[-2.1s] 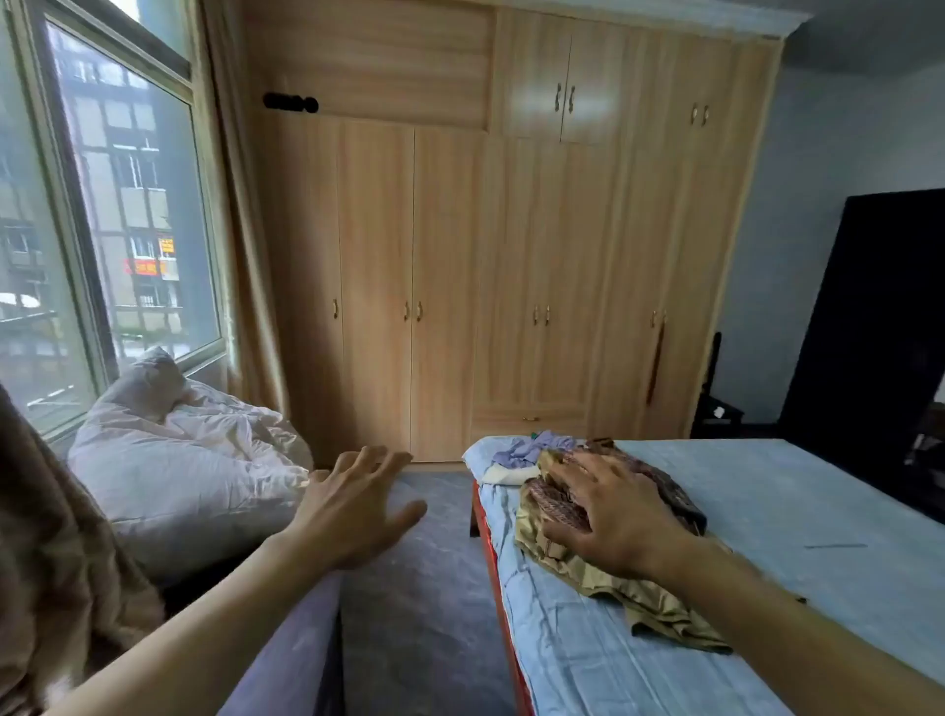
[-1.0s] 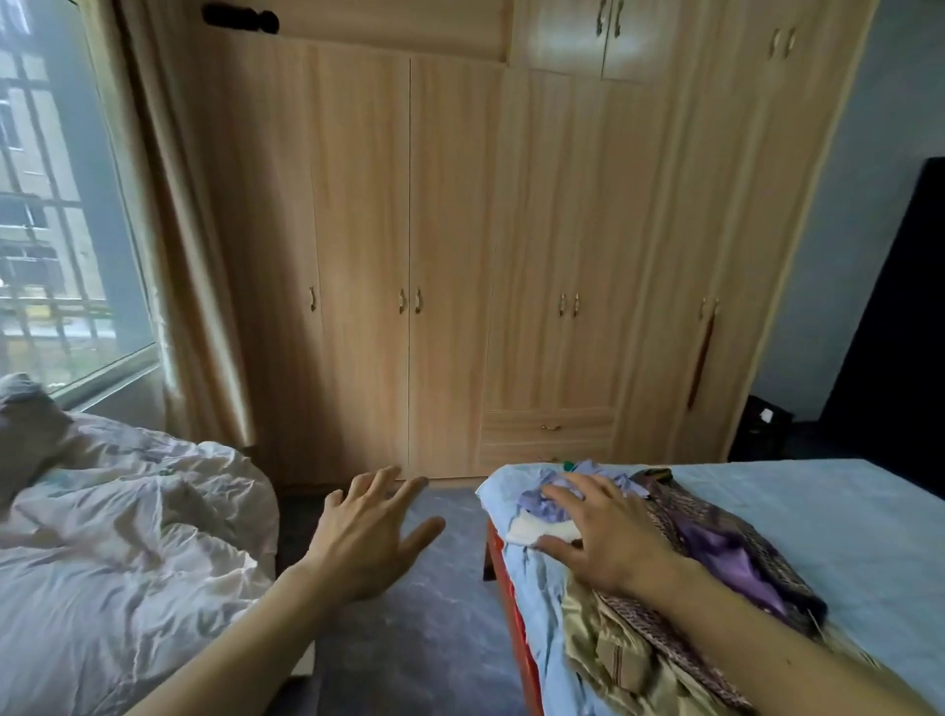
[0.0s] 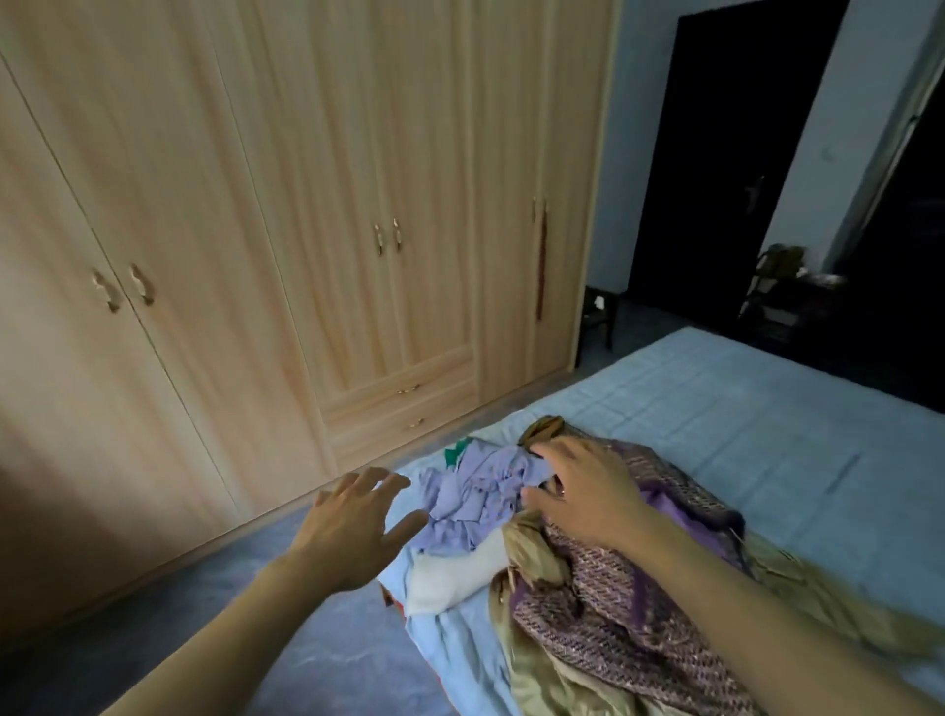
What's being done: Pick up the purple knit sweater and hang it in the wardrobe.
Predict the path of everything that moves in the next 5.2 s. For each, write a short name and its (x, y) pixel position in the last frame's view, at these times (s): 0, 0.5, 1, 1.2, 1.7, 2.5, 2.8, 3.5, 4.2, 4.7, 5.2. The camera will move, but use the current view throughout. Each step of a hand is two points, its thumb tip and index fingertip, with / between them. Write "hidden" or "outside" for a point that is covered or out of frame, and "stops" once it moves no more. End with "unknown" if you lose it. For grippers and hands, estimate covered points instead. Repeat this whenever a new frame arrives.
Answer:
purple knit sweater on a pink hanger: (635, 583) (635, 583) (635, 583) (635, 583) (635, 583) (635, 583) (662, 568) (657, 575) (717, 431) (676, 314) (597, 309)
left hand: (427, 512)/(411, 478) (441, 431)/(455, 420) (553, 443)/(571, 438) (603, 451)/(610, 440) (646, 435)/(659, 425) (701, 462)/(722, 467) (707, 496)/(727, 501) (711, 501)/(709, 503) (732, 346)/(737, 345) (692, 258)/(696, 255) (636, 257)/(639, 256)
right hand: (526, 489)/(535, 450) (543, 451)/(576, 432) (624, 509)/(657, 494) (663, 500)/(702, 500) (698, 492)/(733, 495) (779, 540)/(789, 547) (776, 583)/(783, 585) (777, 607)/(780, 601) (843, 458)/(855, 431) (823, 326)/(816, 297) (740, 299)/(731, 277)

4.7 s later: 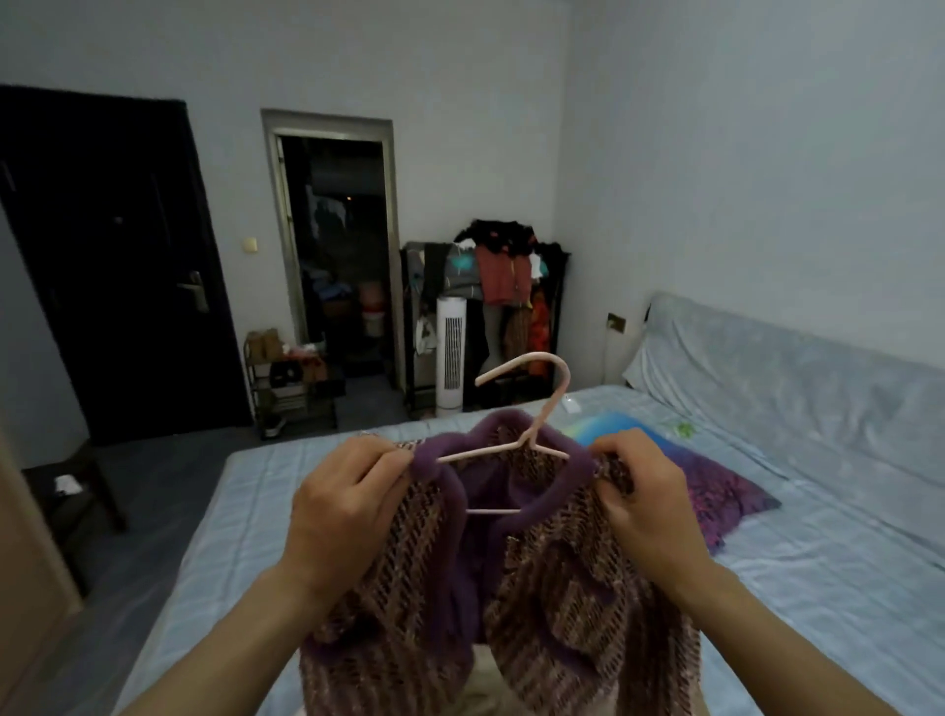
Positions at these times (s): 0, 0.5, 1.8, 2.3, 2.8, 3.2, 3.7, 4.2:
purple knit sweater on a pink hanger: (495, 583) (492, 690) hidden hidden hidden hidden hidden hidden
left hand: (408, 464)/(405, 454) (396, 545)/(396, 538) unknown
right hand: (596, 479)/(589, 458) (596, 526)/(593, 511) unknown

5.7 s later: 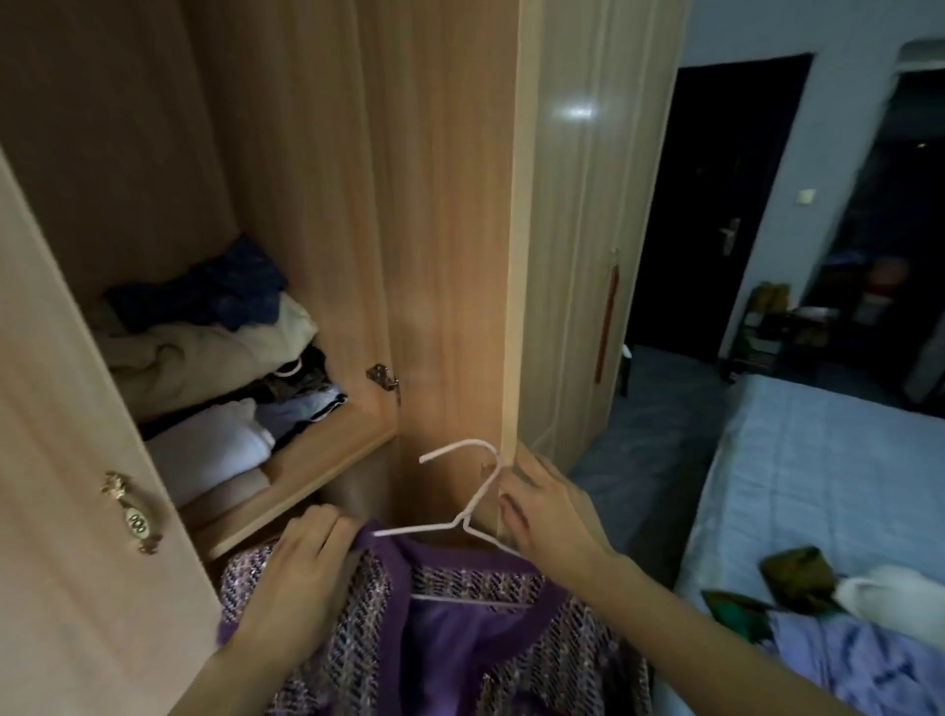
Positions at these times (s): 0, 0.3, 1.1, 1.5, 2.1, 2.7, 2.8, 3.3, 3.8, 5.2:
purple knit sweater on a pink hanger: (436, 642) (488, 593) (513, 546) (468, 560) (382, 549) (314, 519) (324, 512) (383, 556) (371, 714) outside
wooden wardrobe door, right-hinged: (455, 310) (493, 277) (515, 247) stops
wooden wardrobe door, left-hinged: (66, 502) (66, 502) (66, 502) (66, 502) (66, 502) outside outside outside outside hidden
left hand: (356, 552)/(360, 529) (423, 498)/(419, 496) (425, 457)/(420, 440) (343, 469)/(333, 452) (266, 507)/(257, 478) (120, 407)/(121, 382) (126, 407)/(126, 387) (145, 478)/(131, 425) outside outside
right hand: (507, 502)/(488, 477) (560, 478)/(553, 418) (562, 482)/(553, 438) (520, 461)/(519, 454) (419, 428)/(416, 426) (376, 402)/(375, 398) (380, 400)/(383, 392) (403, 433)/(405, 413) (381, 535)/(378, 515) (205, 691)/(212, 634)

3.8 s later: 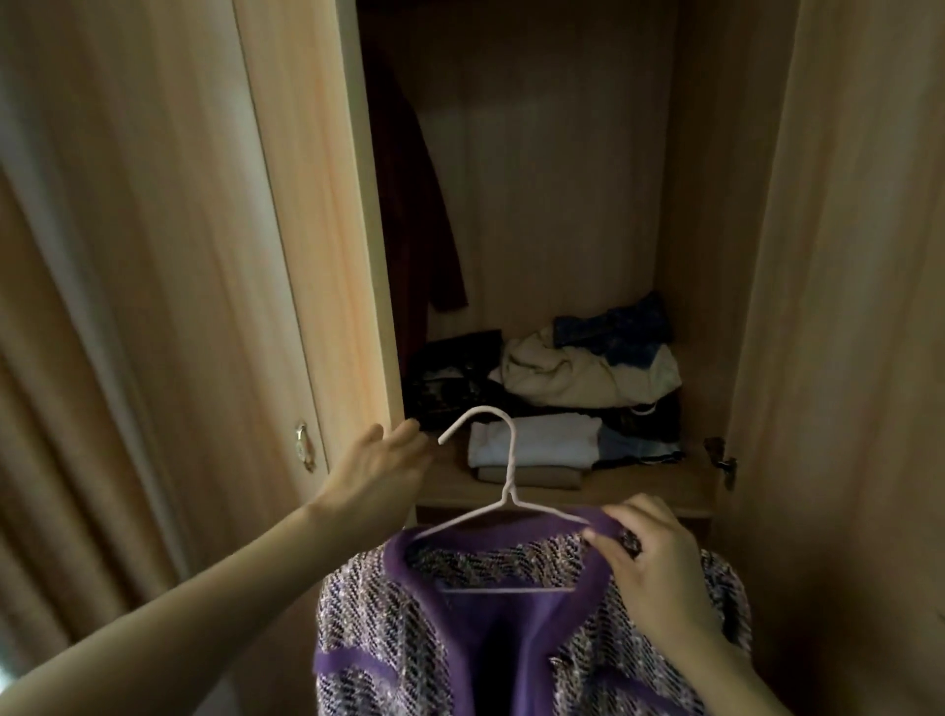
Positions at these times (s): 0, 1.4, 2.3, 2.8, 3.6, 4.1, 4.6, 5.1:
purple knit sweater on a pink hanger: (517, 627) (349, 677) (458, 661) (412, 610) (484, 526) (490, 483) (490, 465) (483, 476)
wooden wardrobe door, left-hinged: (337, 295) (152, 358) stops
left hand: (396, 501)/(413, 474) (308, 569)/(302, 591) (484, 563)/(484, 537) (363, 529)/(388, 517) (380, 415)/(362, 408) (387, 360)/(378, 361) (374, 366)/(367, 370) (379, 380)/(374, 389)
right hand: (585, 536)/(590, 521) (451, 510)/(465, 491) (455, 590)/(450, 553) (546, 477)/(535, 415) (589, 405)/(596, 384) (608, 367)/(608, 345) (654, 376)/(646, 376) (612, 367)/(607, 364)

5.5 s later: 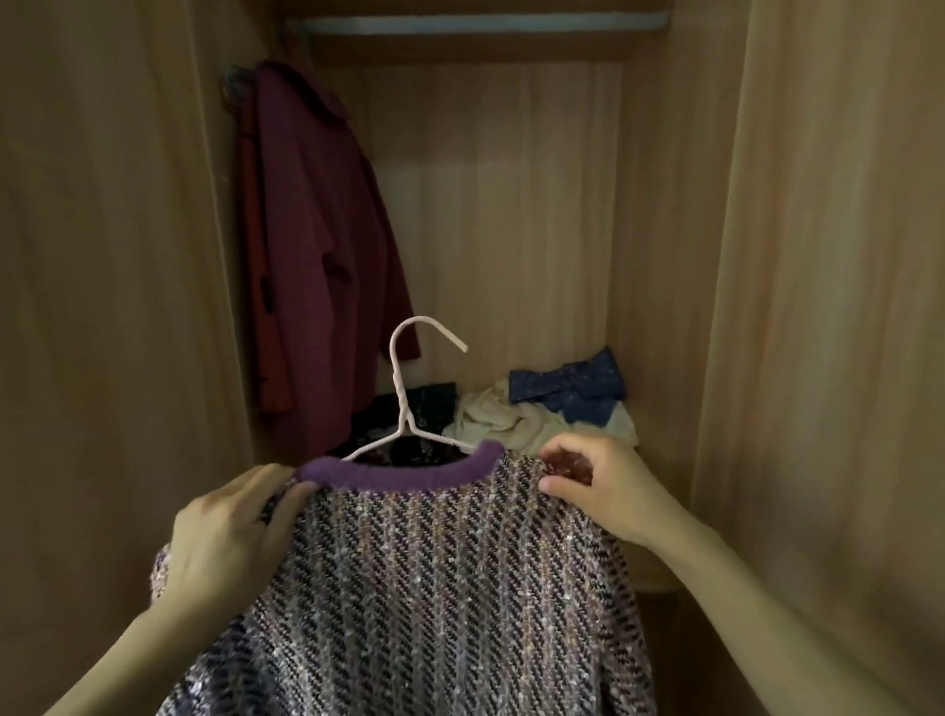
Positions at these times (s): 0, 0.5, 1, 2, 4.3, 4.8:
purple knit sweater on a pink hanger: (421, 590) (394, 530) (410, 469) (432, 276) (309, 216) (310, 236)
left hand: (306, 484)/(299, 496) (291, 432)/(295, 411) (296, 403)/(302, 385) (376, 220)/(358, 203) unknown
right hand: (538, 479)/(536, 461) (534, 408)/(529, 393) (528, 374)/(528, 359) (506, 217)/(504, 213) (370, 224)/(379, 198) (363, 265)/(375, 241)

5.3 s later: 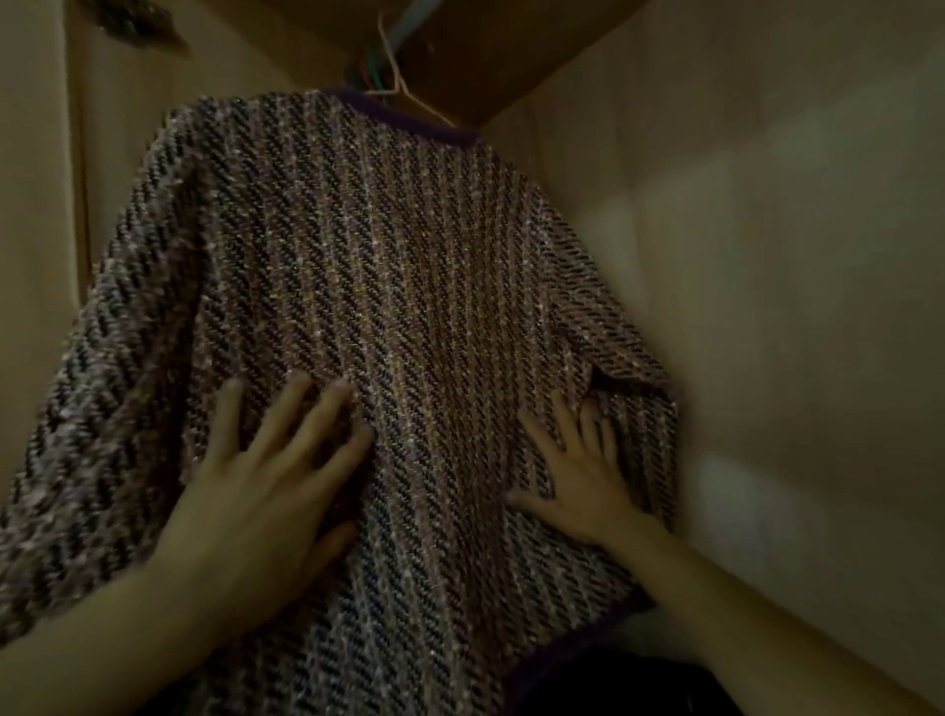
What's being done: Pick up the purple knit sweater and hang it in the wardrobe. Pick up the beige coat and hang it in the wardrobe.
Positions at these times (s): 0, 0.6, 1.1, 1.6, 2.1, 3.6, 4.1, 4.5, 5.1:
left hand: (349, 533)/(349, 440) (392, 641)/(379, 560) outside unknown
right hand: (507, 495)/(528, 407) (564, 556)/(580, 465) outside unknown

